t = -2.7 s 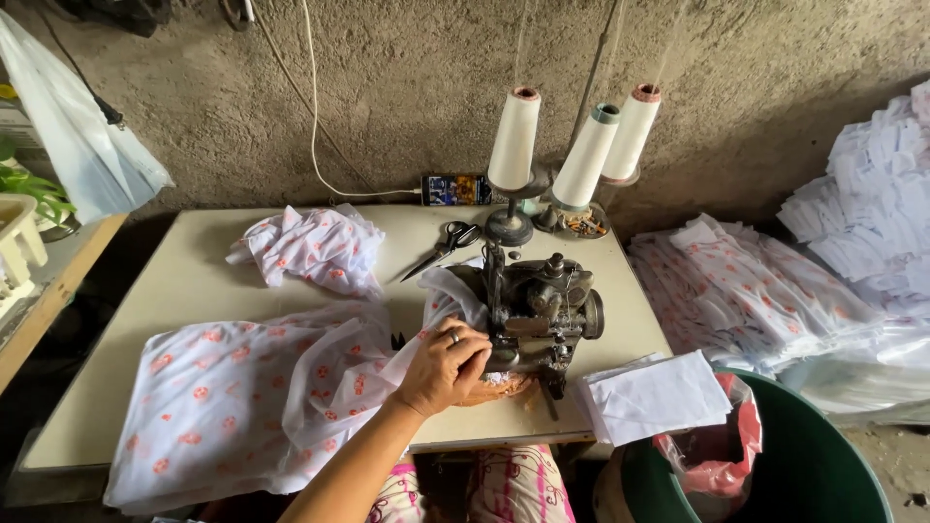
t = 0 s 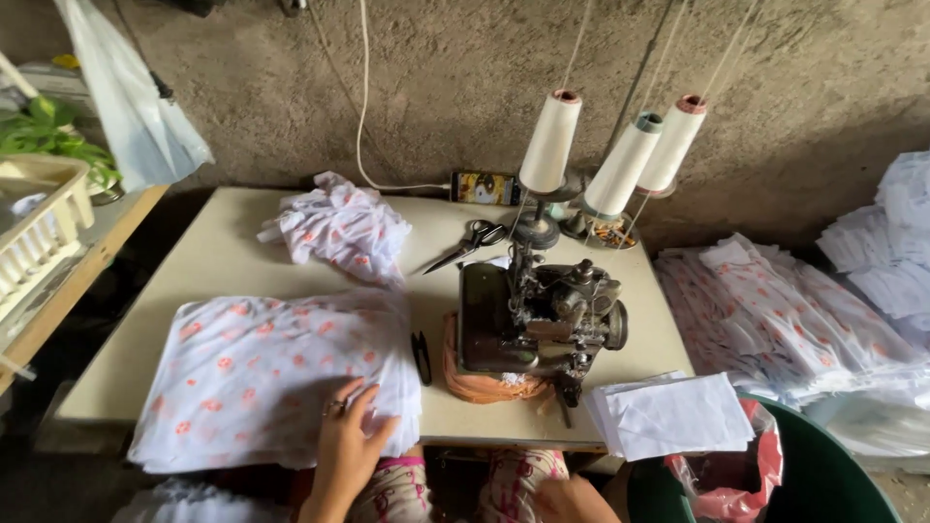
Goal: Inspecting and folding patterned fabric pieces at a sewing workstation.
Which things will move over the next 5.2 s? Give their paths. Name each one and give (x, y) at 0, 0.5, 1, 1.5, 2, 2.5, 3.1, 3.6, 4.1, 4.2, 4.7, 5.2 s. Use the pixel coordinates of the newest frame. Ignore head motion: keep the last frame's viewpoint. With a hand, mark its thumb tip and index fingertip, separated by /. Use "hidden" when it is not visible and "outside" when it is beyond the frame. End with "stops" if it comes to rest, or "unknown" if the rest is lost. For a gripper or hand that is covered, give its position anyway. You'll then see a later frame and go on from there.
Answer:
white fabric piece with orange print: (276, 378) (268, 388) (271, 394) (274, 394) (288, 377) (282, 431) (430, 439) (404, 425) (415, 426) (417, 429) (428, 457) (428, 457)
white fabric strip: hidden hidden hidden hidden hidden hidden hidden hidden (690, 416) (690, 416) (821, 428) (530, 424)
left hand: (392, 415)/(374, 385) (374, 429)/(368, 426) (381, 442)/(378, 436) (381, 441)/(376, 416) (297, 392)/(300, 393) (319, 404)/(322, 390) (478, 291)/(476, 282) (517, 393)/(513, 355) (548, 399)/(534, 350) (549, 408)/(539, 365) (567, 439)/(571, 412) (534, 395)/(537, 407)

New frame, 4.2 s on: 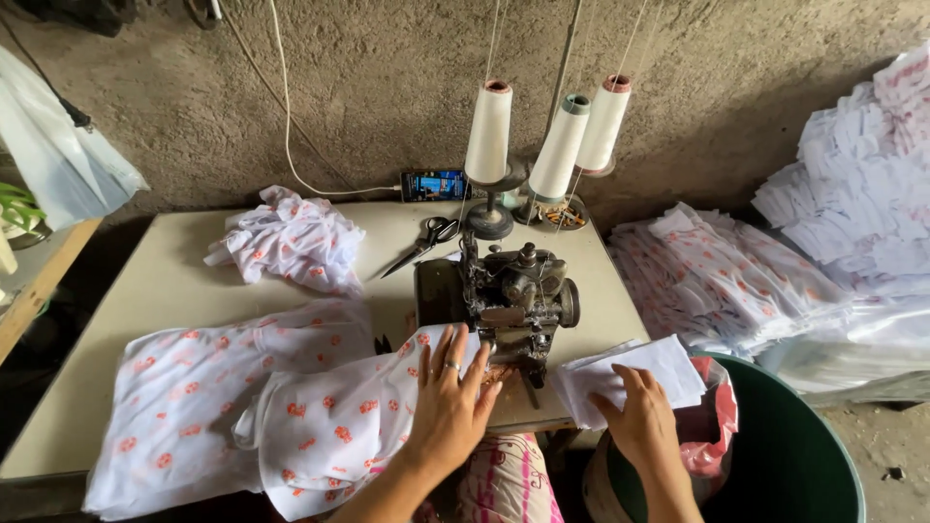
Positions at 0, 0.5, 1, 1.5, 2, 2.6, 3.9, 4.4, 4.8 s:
white fabric piece with orange print: (349, 418) (345, 439) stops
white fabric strip: (636, 375) (749, 367) (474, 401) (457, 417) (480, 410) (473, 423) (473, 418) (475, 420) (474, 442)
left hand: (502, 386)/(488, 346) (514, 411)/(517, 385) (481, 374)/(487, 385) (409, 361)/(412, 373) (435, 343)/(429, 364) (429, 350)/(427, 367) (464, 330)/(456, 317) (462, 334)/(456, 325) (502, 385)/(475, 341)
right hand: (594, 395)/(610, 373) (798, 367)/(796, 376) (507, 445)/(516, 329) (494, 429)/(483, 421) (532, 444)/(511, 449) (523, 485)/(459, 455) (483, 489)/(488, 502) (486, 495)/(502, 509) (480, 495)/(477, 473)

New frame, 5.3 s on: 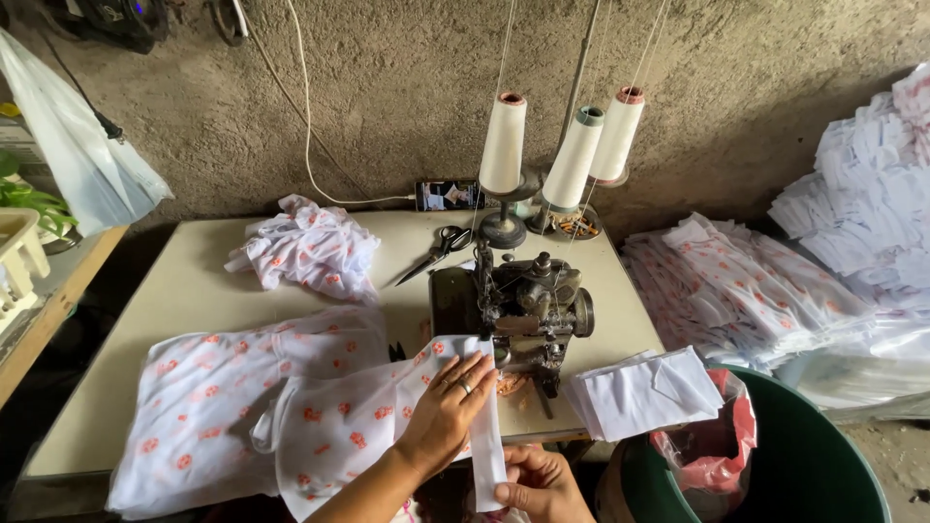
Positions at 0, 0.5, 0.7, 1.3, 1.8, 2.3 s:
white fabric piece with orange print: (360, 421) (361, 415) (352, 408) (365, 395) (374, 380) (369, 383)
white fabric strip: (485, 429) (482, 402) (479, 394) (473, 353) (472, 327) (464, 309)
left hand: (472, 390)/(497, 370) (475, 385)/(492, 363) (472, 378)/(490, 361) (483, 390)/(492, 357) (485, 383)/(491, 362) (490, 374)/(493, 359)
right hand: (497, 487)/(491, 457) (502, 384)/(491, 370) (506, 378)/(493, 363) (501, 382)/(489, 367) stops

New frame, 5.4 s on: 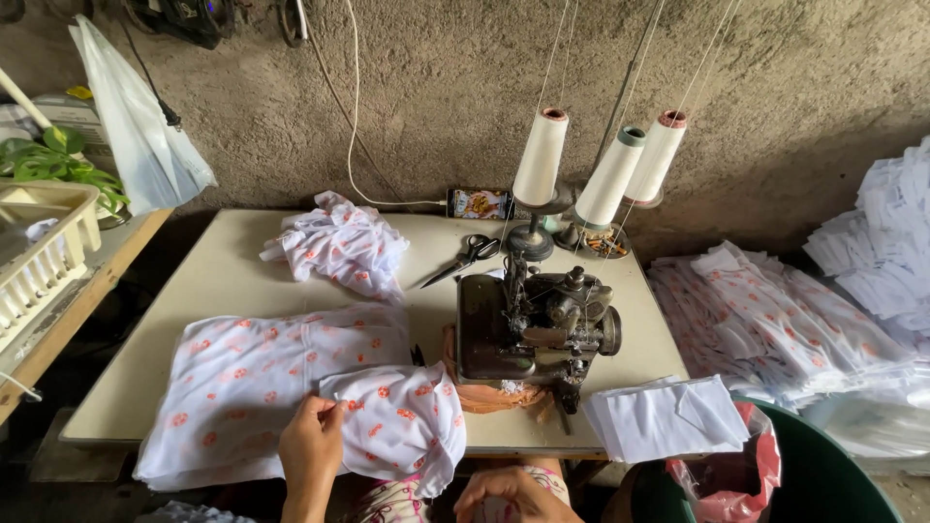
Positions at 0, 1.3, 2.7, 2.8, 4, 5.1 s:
white fabric piece with orange print: (400, 418) (398, 405) (409, 414) (413, 413) (431, 431) (431, 431)
white fabric strip: (349, 381) (302, 298) (332, 405) (335, 402) (351, 420) (351, 420)
white fabric strip: hidden hidden (670, 413) (670, 413) (568, 443) (586, 441)
white fabric strip: hidden hidden hidden hidden (592, 433) (619, 421)
left hand: (342, 406)/(334, 412) (317, 300)/(325, 297) (543, 402)/(517, 348) (546, 400)/(520, 348) (576, 412)/(564, 433) (582, 406)/(587, 408)
right hand: (483, 516)/(455, 512) (537, 439)/(527, 435) (511, 461)/(497, 454) (563, 442)/(556, 427) (616, 405)/(613, 400) (619, 417)/(620, 422)

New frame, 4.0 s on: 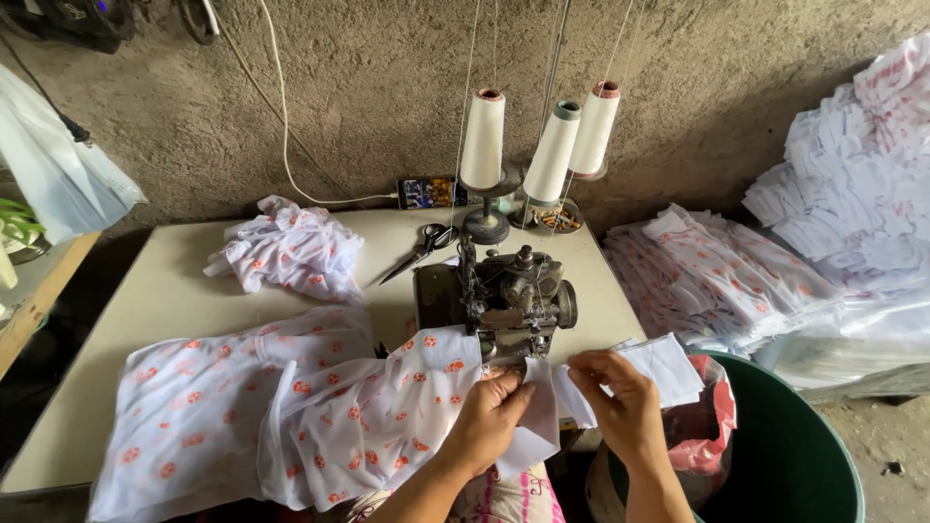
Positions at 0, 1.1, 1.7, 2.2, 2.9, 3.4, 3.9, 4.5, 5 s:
white fabric strip: (533, 418) (552, 414) (525, 377) (532, 394) (490, 424) (495, 419) (500, 427) (473, 402) (463, 396)
white fabric strip: (543, 407) (572, 392) (641, 371) (639, 380) stops
left hand: (535, 388)/(525, 411) (542, 381)/(547, 383) (506, 381)/(516, 384) (516, 400)/(531, 399) (491, 402)/(493, 420) (411, 357)/(475, 393) (457, 386)/(493, 406) (481, 373)/(468, 382) (487, 358)/(471, 368)
right hand: (572, 376)/(569, 372) (578, 387)/(579, 392) (711, 354)/(706, 355) (605, 428)/(574, 355) (541, 408)/(517, 362) (503, 380)/(511, 402) (502, 393)/(486, 389) (500, 429)/(478, 411) (469, 408)/(453, 390)

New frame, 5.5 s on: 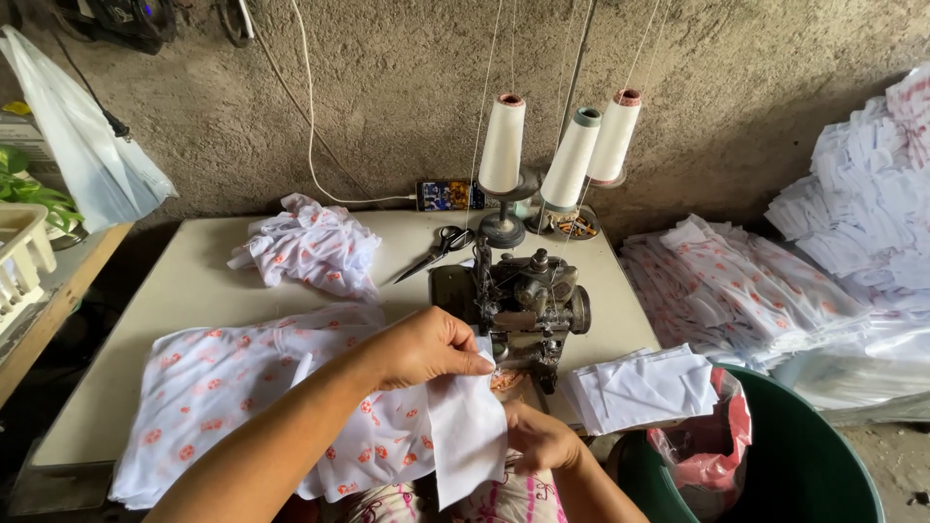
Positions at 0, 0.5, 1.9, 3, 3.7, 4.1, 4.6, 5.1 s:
white fabric piece with orange print: (378, 436) (378, 436) (378, 436) (374, 420) (371, 391) (365, 373) (377, 358) (386, 345)
white fabric strip: (466, 429) (469, 407) (489, 409) (477, 454) (486, 401) (477, 383) (475, 354) (473, 328)
left hand: (490, 366)/(469, 372) (444, 328)/(441, 334) (480, 331)/(478, 318) (502, 380)/(482, 346) (473, 384)/(494, 359) (472, 376)/(487, 350) (483, 379)/(489, 351) (483, 376)/(491, 353)
right hand: (514, 471)/(478, 456) (491, 463)/(479, 455) (508, 481)/(502, 483) (483, 506)/(475, 479) (497, 443)/(493, 428) (500, 382)/(487, 366) stops

